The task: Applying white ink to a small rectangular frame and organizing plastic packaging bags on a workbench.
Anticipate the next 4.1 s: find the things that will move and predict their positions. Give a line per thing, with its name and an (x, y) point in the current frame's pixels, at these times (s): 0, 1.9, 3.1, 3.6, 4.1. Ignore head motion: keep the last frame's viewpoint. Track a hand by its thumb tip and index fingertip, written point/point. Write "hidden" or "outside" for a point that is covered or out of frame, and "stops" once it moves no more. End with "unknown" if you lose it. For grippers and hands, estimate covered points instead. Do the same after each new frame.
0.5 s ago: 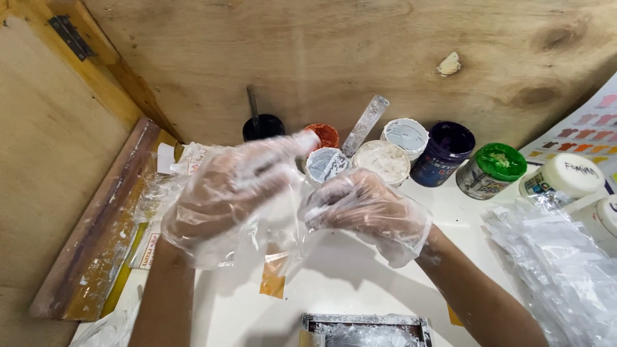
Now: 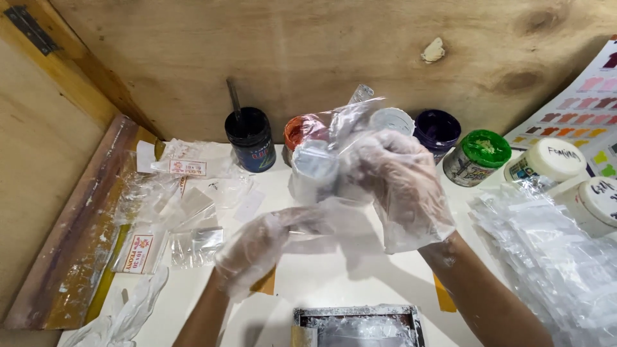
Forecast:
clear plastic bag: (330, 169) (364, 269) (394, 272) stops
left hand: (272, 226)/(324, 215) (299, 263)/(298, 224) (255, 250)/(279, 220) (405, 256)/(400, 194) (353, 237)/(367, 231)
right hand: (362, 148)/(361, 154) (403, 259)/(399, 233) (439, 220)/(426, 213) (529, 130)/(496, 66) (398, 155)/(384, 193)

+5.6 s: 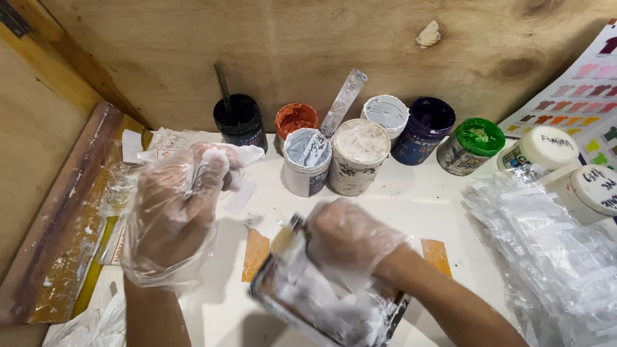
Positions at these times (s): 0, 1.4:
small rectangular screen printing frame: (328, 292) (342, 219)
small wooden squeegee: (287, 240) (361, 141)
left hand: (219, 157)/(241, 174) (304, 181)/(282, 128)
right hand: (316, 231)/(326, 246) (398, 128)/(395, 107)

